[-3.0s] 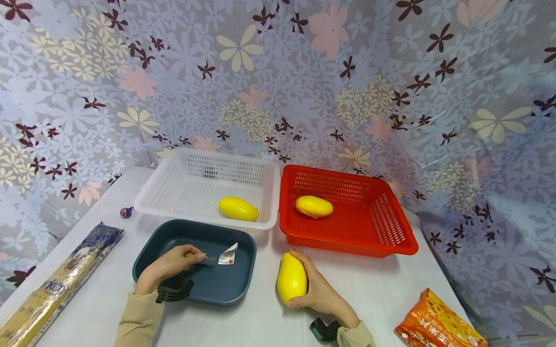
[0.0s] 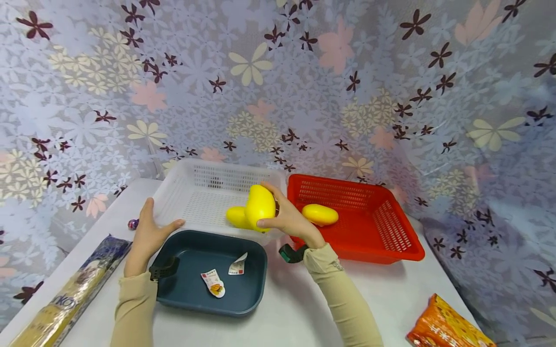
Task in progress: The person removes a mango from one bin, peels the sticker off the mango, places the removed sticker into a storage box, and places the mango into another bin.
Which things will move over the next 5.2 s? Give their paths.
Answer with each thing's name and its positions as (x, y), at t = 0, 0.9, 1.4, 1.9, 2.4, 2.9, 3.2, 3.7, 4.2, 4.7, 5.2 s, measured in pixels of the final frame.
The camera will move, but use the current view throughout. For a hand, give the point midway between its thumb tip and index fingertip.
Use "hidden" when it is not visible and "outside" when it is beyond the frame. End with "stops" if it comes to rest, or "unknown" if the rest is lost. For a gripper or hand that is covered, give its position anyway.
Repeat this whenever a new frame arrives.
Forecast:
yellow mango: (260, 207) (222, 194) (219, 210) (226, 217) stops
right hand: (266, 202) (227, 188) (222, 200) (229, 197) (252, 201) (296, 233) (325, 230) (394, 224) (419, 232) (415, 238) (409, 241)

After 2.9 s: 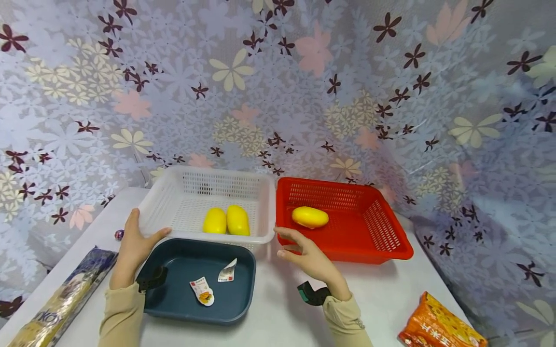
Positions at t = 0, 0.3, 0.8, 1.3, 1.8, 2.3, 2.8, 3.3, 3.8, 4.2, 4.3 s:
left hand: (160, 218) (161, 219) (177, 220) (210, 219) (292, 252) (333, 239) (348, 195) (337, 198) (331, 208) (325, 218) (326, 218)
right hand: (282, 236) (311, 232) (380, 223) (404, 230) (402, 236) (397, 240) stops

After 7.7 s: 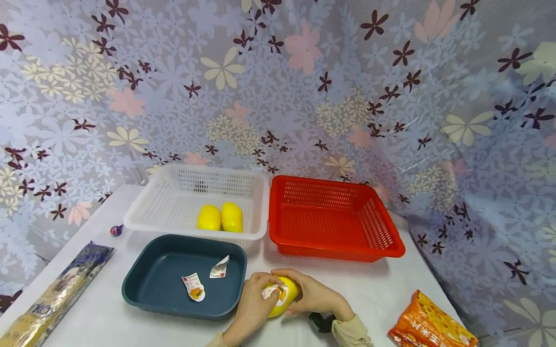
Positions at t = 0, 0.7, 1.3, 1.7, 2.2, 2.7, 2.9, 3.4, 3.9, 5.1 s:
white sticker with orange picture: (275, 293) (272, 296) (193, 236) (173, 235) (174, 239) (174, 249) (177, 253) (179, 262) (181, 261) (181, 257)
left hand: (288, 286) (292, 286) (206, 231) (177, 219) (187, 228) (178, 241) (183, 251) (186, 258) (186, 257) (184, 251)

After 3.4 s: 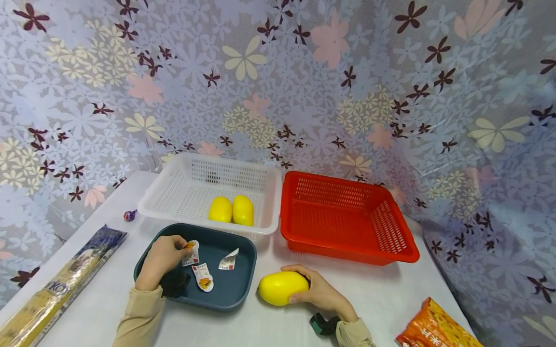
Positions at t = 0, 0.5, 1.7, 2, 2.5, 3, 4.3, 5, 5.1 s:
yellow mango: (282, 288) (282, 288) (283, 288) (283, 287) (283, 288) (285, 287) (247, 204) (210, 197) (208, 196)
left hand: (197, 249) (197, 247) (196, 242) (187, 231) (147, 197) (165, 201) stops
right hand: (291, 281) (291, 281) (291, 281) (291, 280) (290, 282) (293, 283) (255, 203) (221, 193) (220, 193)

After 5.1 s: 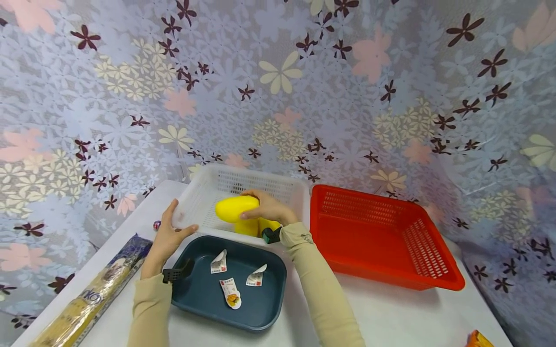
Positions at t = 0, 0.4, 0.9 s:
yellow mango: (237, 207) (234, 213) (224, 215)

